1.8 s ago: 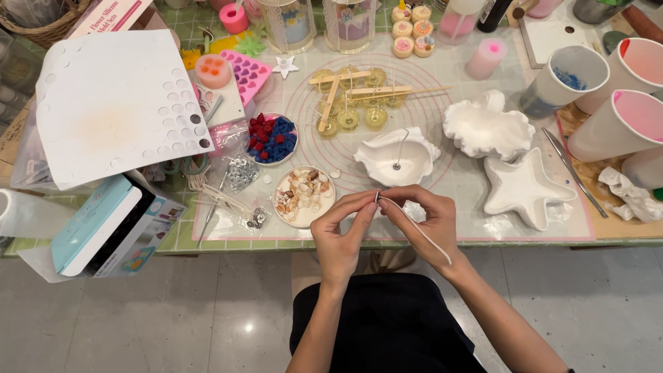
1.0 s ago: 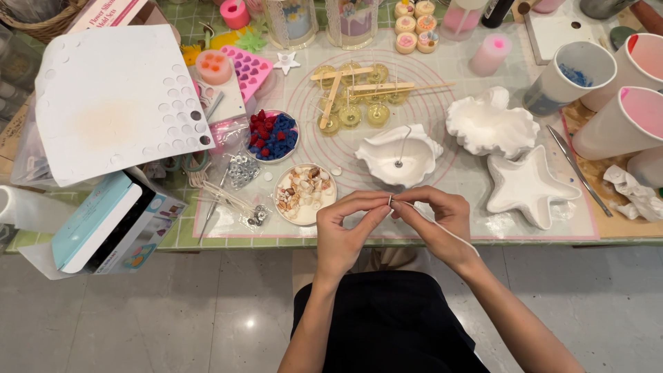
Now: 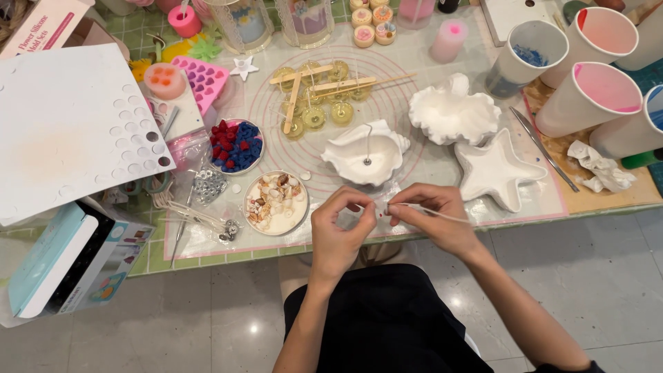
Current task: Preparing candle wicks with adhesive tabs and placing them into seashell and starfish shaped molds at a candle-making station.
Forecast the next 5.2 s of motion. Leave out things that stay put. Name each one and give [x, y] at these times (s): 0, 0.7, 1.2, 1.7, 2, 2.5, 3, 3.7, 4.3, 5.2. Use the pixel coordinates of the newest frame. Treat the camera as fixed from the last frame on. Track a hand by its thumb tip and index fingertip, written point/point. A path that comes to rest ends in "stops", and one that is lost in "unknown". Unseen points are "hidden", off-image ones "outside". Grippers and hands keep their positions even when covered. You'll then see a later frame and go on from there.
white candle wick with metal tab: [423, 209] [471, 110] [460, 110] [458, 108] [454, 104] [453, 103] [453, 106] [458, 103] [458, 102] [447, 108]
left hand: [373, 209]/[370, 206] [326, 208]/[323, 203] [328, 206]/[324, 202] [328, 205]/[325, 202] [328, 206]/[325, 201] [327, 206]/[325, 201] [328, 207]/[324, 202] [329, 207]/[325, 203] [328, 208]/[324, 203] [218, 206]/[215, 201]
right hand: [398, 210]/[393, 204] [458, 121]/[456, 112] [449, 118]/[448, 111] [447, 118]/[445, 113] [446, 120]/[444, 114] [448, 121]/[445, 118] [449, 118]/[446, 117] [452, 119]/[452, 116] [455, 120]/[450, 117] [441, 154]/[434, 141]

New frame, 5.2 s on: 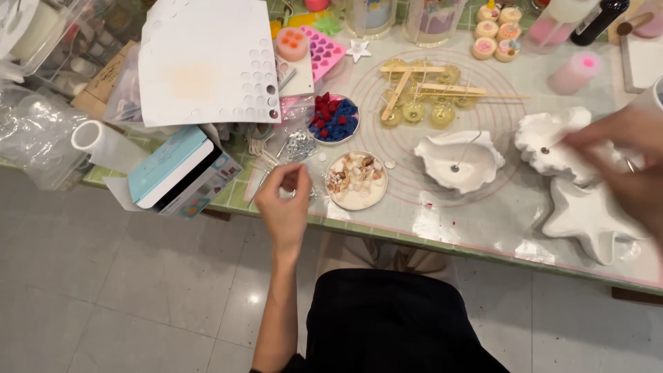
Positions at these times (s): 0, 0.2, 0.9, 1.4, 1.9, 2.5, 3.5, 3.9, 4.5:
white candle wick with metal tab: hidden hidden hidden hidden hidden [275, 158] [365, 193] [415, 181] [407, 188]
left hand: [306, 169]/[304, 164] [365, 173]/[363, 167] [284, 147]/[284, 138] [260, 158]/[260, 149] [261, 148]/[253, 146] [248, 127]/[243, 123] [358, 190]/[361, 195] [409, 170]/[406, 173] [413, 179]/[413, 180]
right hand: [556, 186]/[555, 169] [457, 209]/[454, 200] [427, 219]/[420, 209] [372, 219]/[363, 211] [357, 229]/[351, 223] [303, 231]/[295, 196] [392, 227]/[381, 216] [430, 214]/[415, 200] [421, 216]/[407, 208]

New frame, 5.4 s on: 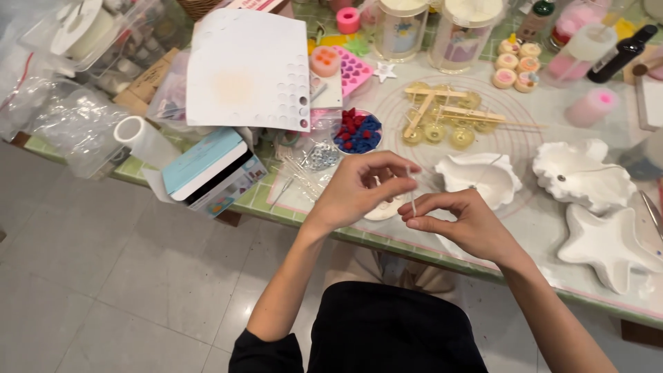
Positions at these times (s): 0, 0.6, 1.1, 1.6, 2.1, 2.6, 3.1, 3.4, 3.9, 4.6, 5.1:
white candle wick with metal tab: [412, 199] [335, 123] [260, 107] [235, 98] [309, 124] [394, 154] [491, 188] [567, 224] [557, 241] [553, 248] [517, 226]
white sheet of adhesive dots: [250, 72] [243, 69] [241, 71] [235, 67] [239, 68] [245, 80] stops
left hand: [404, 180]/[408, 172] [284, 137]/[268, 125] [270, 119]/[271, 108] [263, 119]/[266, 113] [253, 115]/[256, 108] [278, 142]/[269, 133] [455, 214]/[456, 210] [476, 209]/[477, 207] [504, 212]/[504, 212] [506, 218]/[507, 212] [496, 218]/[501, 210]
right hand: [412, 224]/[409, 223] [338, 147]/[331, 144] [275, 112]/[273, 103] [269, 112]/[268, 107] [282, 85]/[279, 84] [378, 142]/[363, 143] [467, 219]/[457, 214] [512, 232]/[514, 230] [517, 228]/[521, 216] [516, 223]/[524, 213] [513, 229]/[517, 216]

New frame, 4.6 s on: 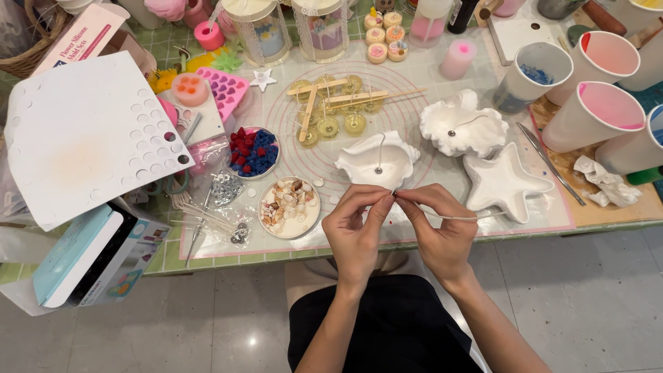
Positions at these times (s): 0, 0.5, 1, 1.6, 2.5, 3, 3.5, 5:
white candle wick with metal tab: [435, 214] [402, 204] [438, 239] [455, 237] [466, 186] [499, 201] [503, 193] [515, 196]
left hand: [390, 200]/[389, 194] [383, 202]/[384, 194] [404, 201]/[405, 199] [437, 193]/[437, 188] [446, 185]/[444, 184] [450, 192]/[451, 186] [454, 192]/[456, 190] [471, 197]/[472, 190]
right hand: [401, 201]/[402, 190] [400, 208]/[398, 195] [416, 202]/[411, 196] [445, 195]/[445, 190] [461, 197]/[467, 171] [460, 194]/[462, 182] [466, 198]/[464, 188] [480, 200]/[477, 190]

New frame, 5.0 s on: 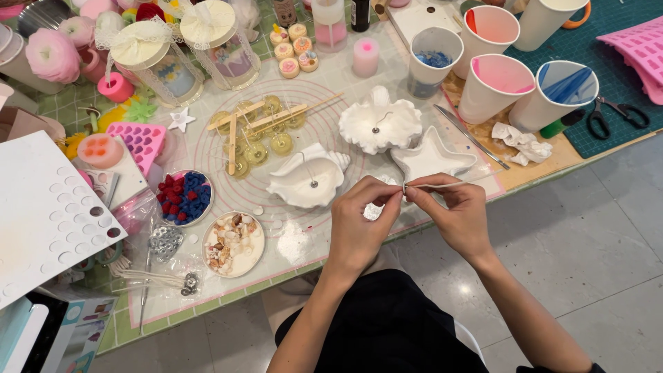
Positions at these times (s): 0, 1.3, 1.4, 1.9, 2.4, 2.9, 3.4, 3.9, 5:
white candle wick with metal tab: [437, 185] [443, 142] [443, 141] [439, 147] [437, 157] [444, 148] [441, 142] [432, 149] [432, 149]
left hand: [398, 197]/[397, 189] [384, 225]/[383, 223] [384, 225]/[383, 223] [383, 224]/[384, 224] [384, 224]/[384, 223] [365, 234]/[363, 231] [273, 230]/[269, 226] [277, 228]/[269, 223] [414, 232]/[417, 222]
right hand: [413, 194]/[408, 185] [434, 168]/[436, 162] [433, 168]/[436, 163] [434, 170]/[435, 165] [434, 170]/[431, 166] [434, 169]/[433, 165] [437, 171]/[433, 164] [398, 232]/[395, 225] [510, 153]/[515, 145]

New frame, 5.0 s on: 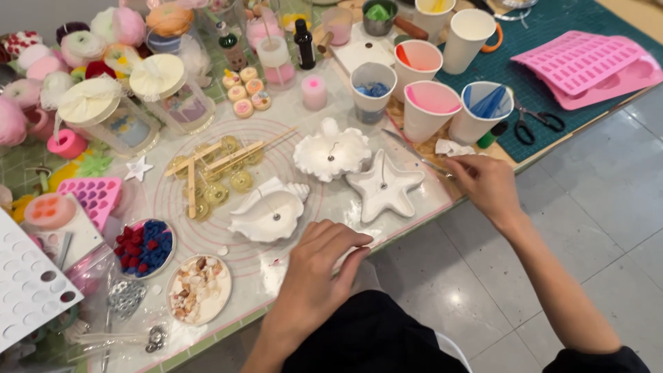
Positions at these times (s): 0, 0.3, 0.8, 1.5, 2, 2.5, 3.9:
white scalloped clam shell mold: [331, 151] [331, 151] [331, 151] [331, 151] [331, 151] [331, 151] [343, 130]
paper cup with blue wax: [481, 111] [481, 111] [494, 80] [498, 60] stops
paper cup with pink wax: [428, 109] [428, 109] [428, 109] [428, 109] [458, 93] [473, 91] [469, 92]
translucent cup with blue wax bits: [372, 91] [372, 91] [375, 86] [380, 85] [383, 80] [382, 64] [378, 57]
left hand: [364, 252]/[364, 242] [373, 151]/[371, 91] [388, 109]/[385, 41] [385, 100]/[374, 35] [388, 99]/[381, 33] [382, 79]/[360, 21] [341, 121]/[340, 94]
right hand: [450, 166]/[453, 159] [478, 142]/[496, 121] [486, 93]/[528, 24] [477, 77]/[521, 11] [456, 104]/[482, 29] [466, 101]/[496, 35] [399, 169]/[403, 166]

